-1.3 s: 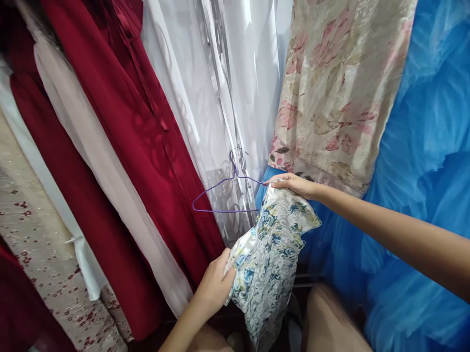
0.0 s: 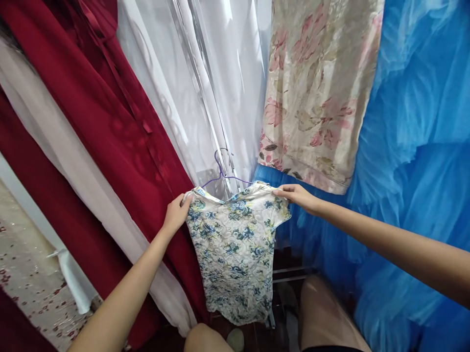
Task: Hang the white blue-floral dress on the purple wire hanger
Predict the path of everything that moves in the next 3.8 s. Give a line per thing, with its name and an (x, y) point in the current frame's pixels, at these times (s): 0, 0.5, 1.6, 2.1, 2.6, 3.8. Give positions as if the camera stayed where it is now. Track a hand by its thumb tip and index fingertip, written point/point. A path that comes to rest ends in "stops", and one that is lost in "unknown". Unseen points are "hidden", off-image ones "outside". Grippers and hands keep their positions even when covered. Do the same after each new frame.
white blue-floral dress: (236, 252) (261, 248) hidden (199, 310) (251, 249) (250, 259)
purple wire hanger: (227, 188) (227, 188) hidden (188, 267) (250, 171) (241, 187)
left hand: (190, 196)/(191, 202) (203, 203)/(203, 199) unknown
right hand: (272, 191)/(277, 196) (281, 176)/(279, 182) (268, 274)/(241, 245) (251, 246)/(243, 208) (285, 189)/(287, 173) (263, 268)/(266, 281)

